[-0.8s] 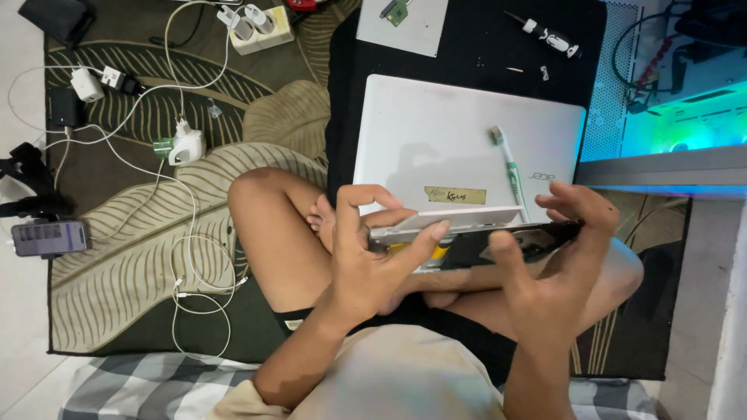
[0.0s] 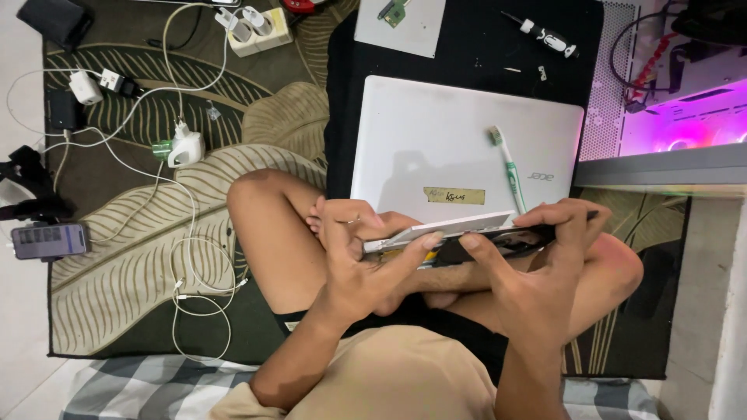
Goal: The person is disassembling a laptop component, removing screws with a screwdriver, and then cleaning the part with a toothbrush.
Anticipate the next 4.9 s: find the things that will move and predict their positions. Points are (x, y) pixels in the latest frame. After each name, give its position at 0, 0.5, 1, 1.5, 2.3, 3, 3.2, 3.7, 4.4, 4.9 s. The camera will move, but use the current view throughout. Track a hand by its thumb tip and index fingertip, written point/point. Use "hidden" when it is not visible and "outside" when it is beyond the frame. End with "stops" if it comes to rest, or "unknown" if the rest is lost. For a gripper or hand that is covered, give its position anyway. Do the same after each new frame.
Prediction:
silver and black laptop optical drive: (465, 239) (471, 236) (469, 226) (476, 228) (447, 214) (443, 185) (440, 189) (416, 185) (418, 180) (426, 164)
left hand: (428, 241)/(376, 223) (442, 242)/(403, 209) (415, 225)/(404, 182) (445, 237)/(426, 188) (427, 216)/(416, 178) (369, 195)/(393, 154) (374, 192)/(396, 156) (332, 170)/(362, 139) (374, 174)/(379, 143) (418, 170)/(404, 119)
right hand: (466, 239)/(523, 224) (461, 239)/(511, 211) (523, 221)/(548, 204) (515, 221)/(537, 203) (521, 217)/(518, 206) (477, 234)/(479, 228) (472, 247)/(477, 238) (477, 268)/(484, 258) (463, 263)/(463, 252) (521, 233)/(523, 234)

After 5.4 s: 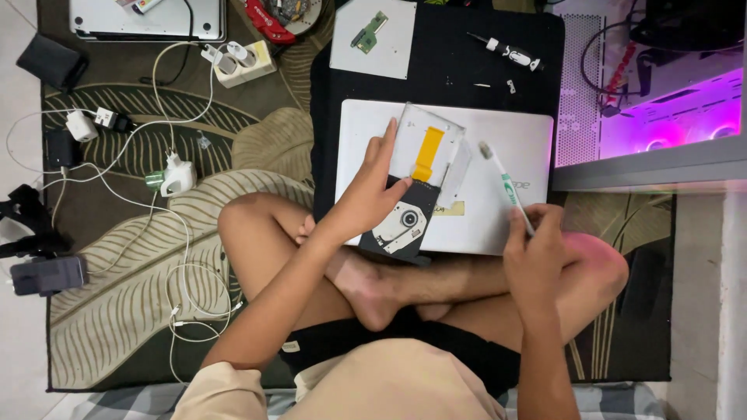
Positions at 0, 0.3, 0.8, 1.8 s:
green and white toothbrush: (508, 187) (478, 184) (459, 139) (488, 154)
left hand: (410, 182)/(397, 125) (404, 183)/(396, 126) (407, 196)/(393, 143) (404, 193)/(395, 139)
right hand: (514, 212)/(524, 214) (495, 211)/(491, 192) (483, 157)/(462, 145) (506, 180)/(499, 159)

